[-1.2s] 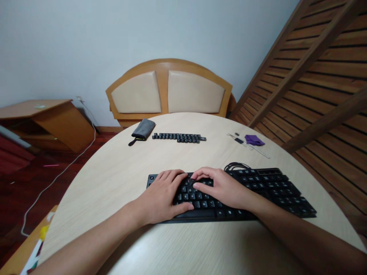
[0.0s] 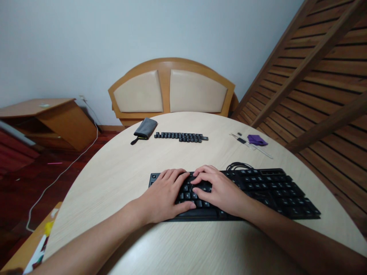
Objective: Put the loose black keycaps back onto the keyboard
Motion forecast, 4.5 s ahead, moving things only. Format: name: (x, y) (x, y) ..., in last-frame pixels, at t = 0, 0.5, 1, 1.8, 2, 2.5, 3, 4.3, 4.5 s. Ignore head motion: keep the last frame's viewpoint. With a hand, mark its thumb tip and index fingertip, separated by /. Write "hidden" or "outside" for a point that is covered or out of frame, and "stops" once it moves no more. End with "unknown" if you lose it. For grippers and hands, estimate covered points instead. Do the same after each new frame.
black keyboard: (227, 196) (227, 196) (227, 196) (227, 196) (227, 196) (227, 196) (221, 195) stops
black keycap: (181, 140) (181, 140) (181, 140) (181, 140) (181, 140) (181, 140) (181, 140) (179, 152) (186, 170)
left hand: (196, 206)/(193, 177) (197, 207)/(194, 177) (197, 207)/(193, 178) (197, 207)/(193, 178) (197, 207)/(192, 179) (196, 207)/(193, 177) (186, 202)/(184, 175) (178, 153)/(177, 152) (184, 172)/(185, 169)
right hand: (195, 188)/(194, 187) (197, 189)/(194, 187) (197, 190)/(194, 190) (195, 190)/(193, 189) (195, 189)/(193, 188) (195, 188)/(193, 189) (201, 223)/(190, 172) (199, 222)/(189, 173) (198, 221)/(188, 172)

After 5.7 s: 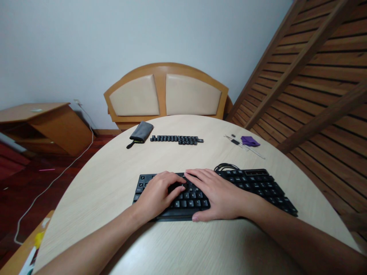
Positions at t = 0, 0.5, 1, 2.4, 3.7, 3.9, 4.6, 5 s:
black keyboard: (213, 196) (213, 196) (213, 196) (213, 196) (213, 196) (213, 196) (199, 196) (195, 194)
left hand: (183, 187)/(186, 185) (182, 189)/(187, 186) (181, 186)/(188, 179) (184, 190)/(186, 188) (185, 189)/(185, 190) (184, 189)/(184, 190) (173, 190)/(172, 190) (176, 154)/(177, 149)
right hand: (194, 222)/(184, 175) (194, 222)/(184, 175) (194, 222)/(184, 176) (194, 223)/(184, 176) (193, 222)/(184, 176) (193, 222)/(184, 176) (204, 220)/(189, 173) (198, 218)/(187, 172)

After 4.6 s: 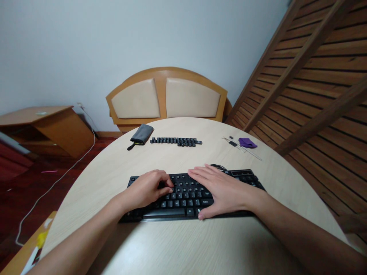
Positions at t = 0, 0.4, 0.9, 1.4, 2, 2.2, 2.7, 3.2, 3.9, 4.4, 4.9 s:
black keycap: (179, 144) (179, 144) (179, 144) (175, 163) (175, 181) (176, 182) (176, 184) (175, 184) (175, 184) stops
left hand: (172, 190)/(171, 190) (176, 155)/(176, 151) (177, 147)/(179, 143) (176, 164)/(176, 163) (175, 183)/(178, 180) (174, 185)/(178, 181) (175, 187)/(179, 184) (173, 187)/(178, 184) (174, 187)/(178, 187) stops

